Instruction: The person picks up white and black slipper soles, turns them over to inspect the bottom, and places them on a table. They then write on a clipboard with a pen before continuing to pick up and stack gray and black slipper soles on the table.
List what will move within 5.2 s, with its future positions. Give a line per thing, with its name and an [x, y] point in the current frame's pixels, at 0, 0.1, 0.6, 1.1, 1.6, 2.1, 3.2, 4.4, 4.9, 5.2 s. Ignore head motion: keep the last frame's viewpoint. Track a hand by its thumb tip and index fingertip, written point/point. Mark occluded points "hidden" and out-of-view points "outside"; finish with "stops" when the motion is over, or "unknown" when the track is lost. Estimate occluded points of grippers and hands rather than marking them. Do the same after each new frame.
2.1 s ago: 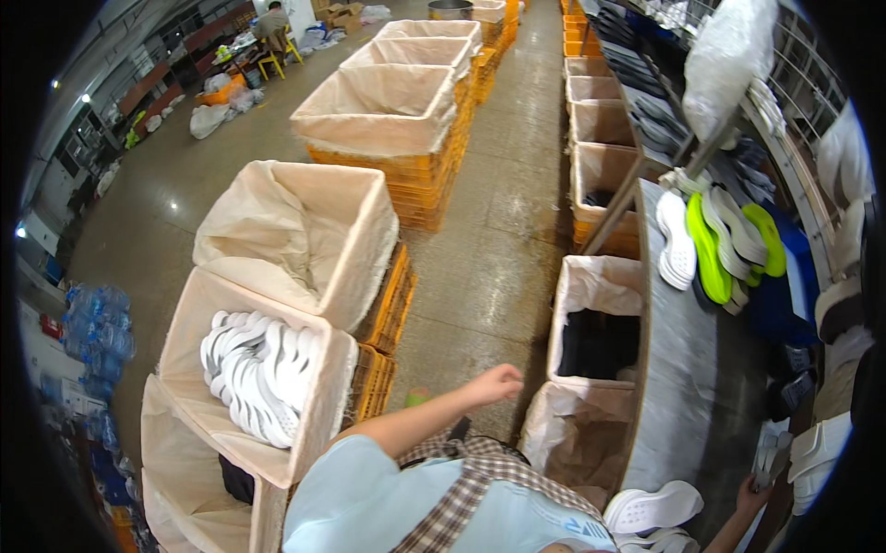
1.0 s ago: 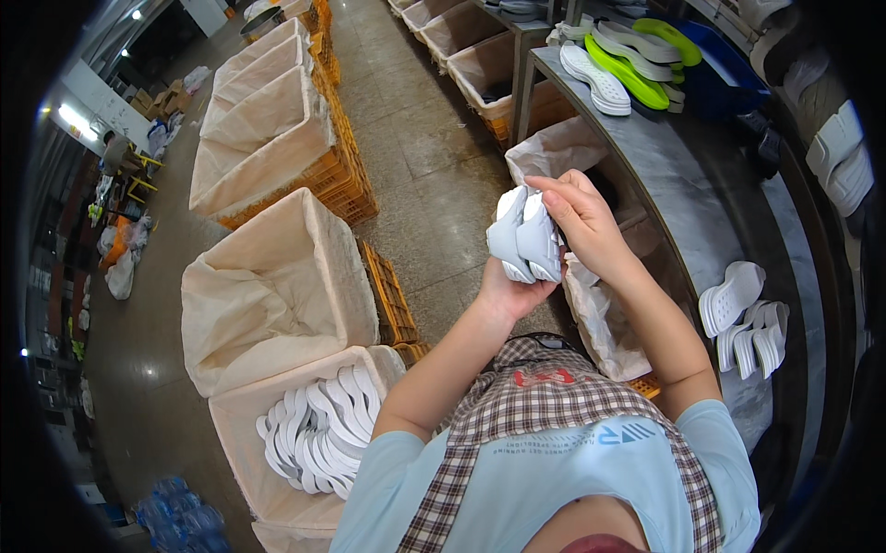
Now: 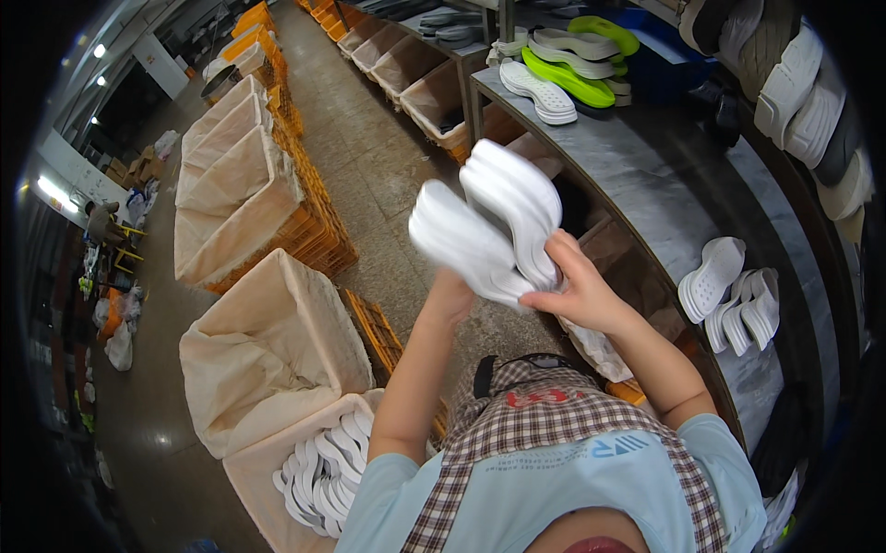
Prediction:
stack of white soles with gray treads: [491, 225] [491, 241] [481, 246] [485, 242] [450, 255] [535, 245] [720, 279] hidden [729, 296] [729, 296]
stack of black soles: hidden hidden hidden hidden hidden hidden [712, 120] [738, 134] [730, 150] [623, 105]
left hand: [482, 245]/[486, 221] [473, 238]/[484, 220] [464, 248]/[484, 232] [415, 270]/[435, 220] [443, 262]/[473, 235] [519, 250]/[502, 218] [452, 285]/[455, 279] [465, 227]/[466, 230] [466, 208]/[466, 210] [458, 177]/[457, 175]
right hand: [534, 291]/[525, 236] [549, 265]/[528, 229] [540, 281]/[518, 240] [605, 238]/[556, 223] [512, 305]/[475, 279] [528, 286]/[560, 231] [718, 250]/[718, 237] [743, 157]/[750, 160] [741, 178]/[732, 183] [665, 186]/[657, 174]

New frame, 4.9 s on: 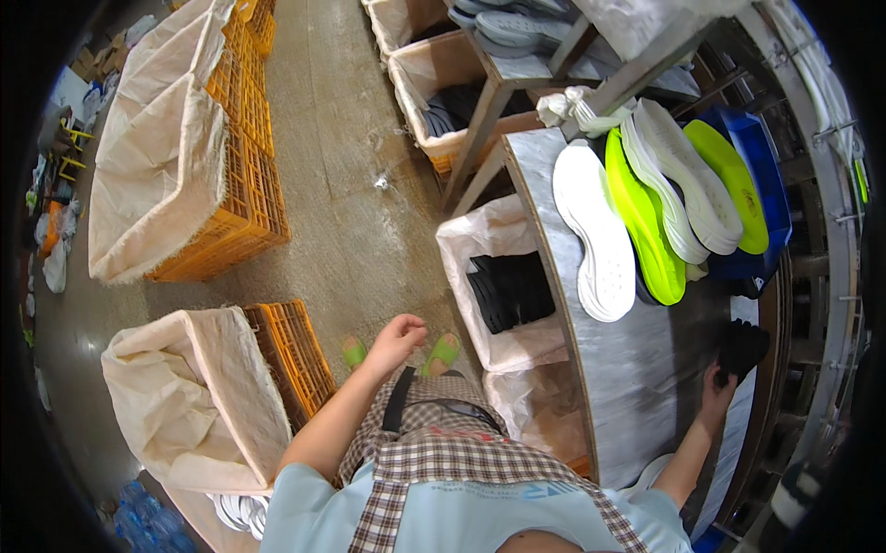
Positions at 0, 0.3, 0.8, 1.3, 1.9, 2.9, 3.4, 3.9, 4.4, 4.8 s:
stack of black soles: [741, 351] [690, 369] [260, 269] [245, 274] [298, 325] [291, 330] [300, 322] [308, 316] [358, 325] [584, 405]
left hand: [422, 329]/[422, 325] [423, 319]/[423, 297] [289, 239]/[346, 230] [275, 265]/[316, 234] [296, 277]/[333, 279] [231, 300]/[268, 290] [237, 280]/[278, 259] [238, 277]/[275, 250] [365, 321]/[348, 258] [446, 384]/[457, 310]
right hand: [730, 372]/[721, 363] [653, 450]/[658, 411] [329, 401]/[369, 303] [320, 353]/[332, 262] [359, 339]/[366, 282] [440, 339]/[388, 292] [424, 331]/[368, 301] [434, 337]/[391, 299] [353, 373]/[430, 296] [609, 433]/[589, 391]

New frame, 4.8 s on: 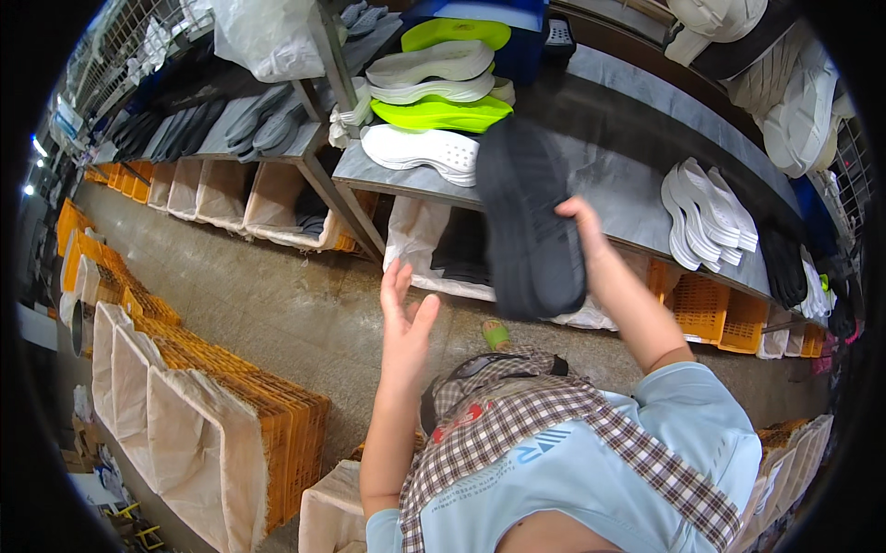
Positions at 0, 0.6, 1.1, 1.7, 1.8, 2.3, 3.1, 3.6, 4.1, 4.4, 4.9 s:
stack of black soles: [529, 218] [598, 171] stops
stack of black soles: [558, 39] [558, 39] [568, 63] [595, 53] [606, 62] [394, 210] [311, 342] [329, 340] [341, 340] [343, 346] [344, 350]
left hand: [433, 299]/[396, 265] [426, 297]/[415, 289] [440, 293]/[434, 292] [441, 281]/[436, 278] [437, 280]/[432, 276] [387, 267]/[369, 247] [309, 347]/[311, 316] [302, 360]/[310, 324] [309, 383]/[332, 339] [303, 374]/[321, 329] [300, 391]/[307, 350]
right hand: [561, 208]/[522, 210] [626, 124]/[627, 129] [556, 47]/[560, 53] [619, 62]/[615, 70] [641, 80]/[633, 88] [505, 242]/[491, 203] [356, 360]/[324, 304] [367, 346]/[351, 312] [386, 279]/[351, 280] [381, 351]/[354, 307] [411, 271]/[367, 291]

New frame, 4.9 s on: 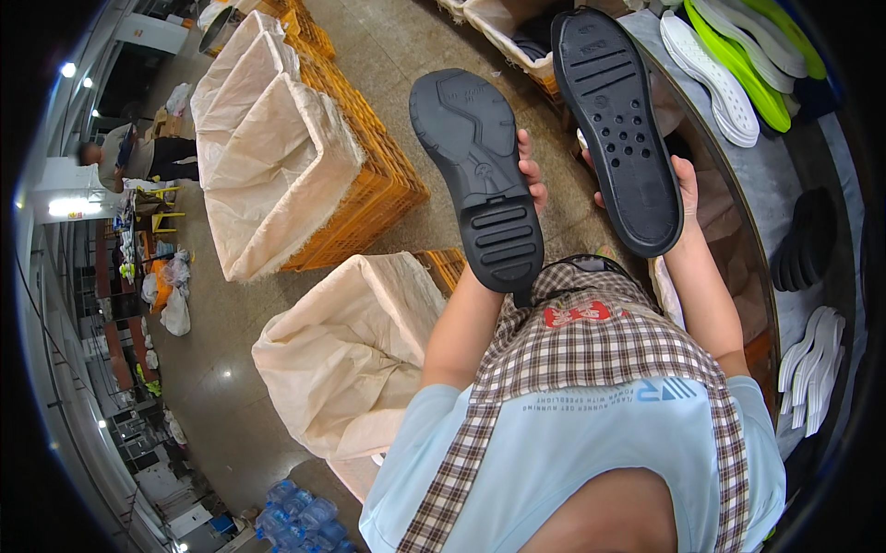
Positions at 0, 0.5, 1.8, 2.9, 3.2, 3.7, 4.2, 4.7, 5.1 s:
stack of black soles: [548, 158] [550, 156] [587, 153] [645, 165] [759, 183] [788, 192] [794, 201] [783, 207] [763, 218]
blue clipboard with paper forms: hidden hidden hidden [387, 398] [387, 398] [387, 398] [387, 398] [387, 398] [410, 424]
left hand: [469, 160]/[509, 130] [487, 150]/[514, 120] [514, 152]/[541, 120] [623, 174]/[579, 130] [664, 195]/[647, 147] [612, 215]/[605, 191] [614, 208]/[607, 196] [396, 314]/[377, 302] [398, 409]/[398, 402]
right hand: [673, 152]/[609, 130] [643, 170]/[590, 153] [679, 186]/[635, 144] [631, 191]/[652, 137] [768, 193]/[744, 173] [804, 178]/[802, 178] [797, 156]/[792, 158] [715, 202]/[709, 208] [532, 296]/[540, 304]

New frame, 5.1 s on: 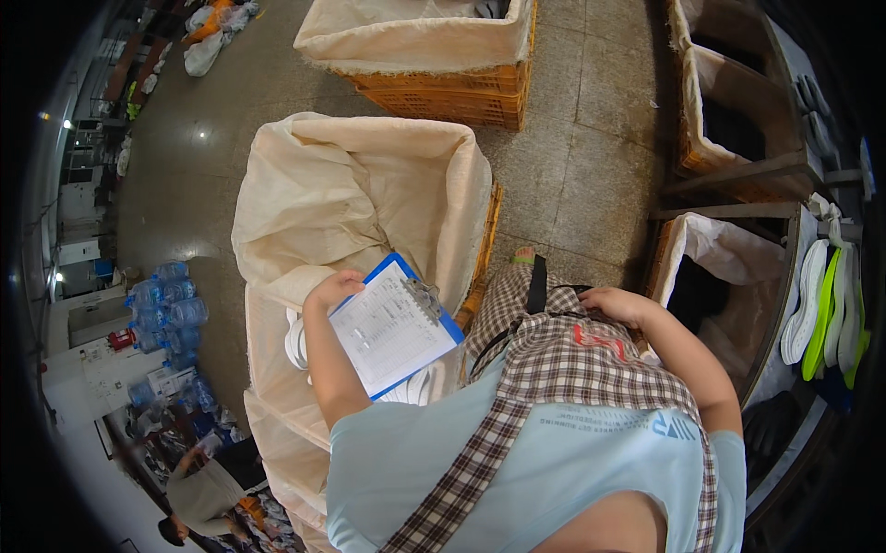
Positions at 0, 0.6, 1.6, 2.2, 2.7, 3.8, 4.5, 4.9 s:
blue clipboard with paper forms: [392, 326] [393, 322] [367, 205] [346, 153] [366, 131] [381, 135] [383, 130] [397, 138]
dark red pen: hidden hidden hidden [508, 129] [492, 120] [407, 0] [489, 65] [523, 91]
left hand: [363, 289]/[365, 282] [312, 295]/[314, 290] [347, 224]/[353, 220] [381, 182]/[384, 181] [379, 175]/[387, 170] [392, 183]/[402, 175] [387, 194]/[406, 180] [431, 188]/[427, 181]
right hand: [583, 301]/[576, 310] [595, 295]/[594, 287] [586, 268]/[589, 262] [507, 118]/[499, 127] [472, 130]/[470, 120] [376, 19]/[362, 36] [449, 85]/[454, 90] [501, 72]/[495, 90]

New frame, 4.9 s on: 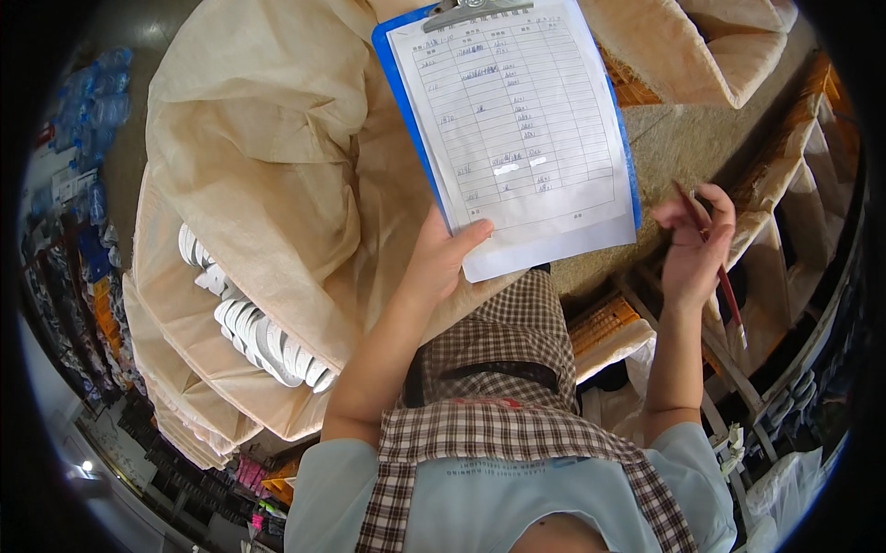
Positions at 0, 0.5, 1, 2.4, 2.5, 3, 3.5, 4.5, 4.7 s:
dark red pen: [712, 263] [619, 201] [631, 174] [678, 201] [624, 193] [593, 227] [599, 224] [605, 230] [606, 231]
left hand: [484, 217]/[476, 180] [507, 202]/[497, 164] [471, 191]/[481, 161] [495, 206]/[490, 175] [495, 201]/[488, 174] [502, 204]/[492, 179] stops
right hand: [718, 211]/[683, 199] [563, 169]/[554, 179] [598, 168]/[606, 131] [688, 163]/[631, 188] [564, 155]/[566, 182] [530, 193]/[548, 200] [535, 191]/[553, 201] [544, 191]/[560, 199] [547, 190]/[561, 200]

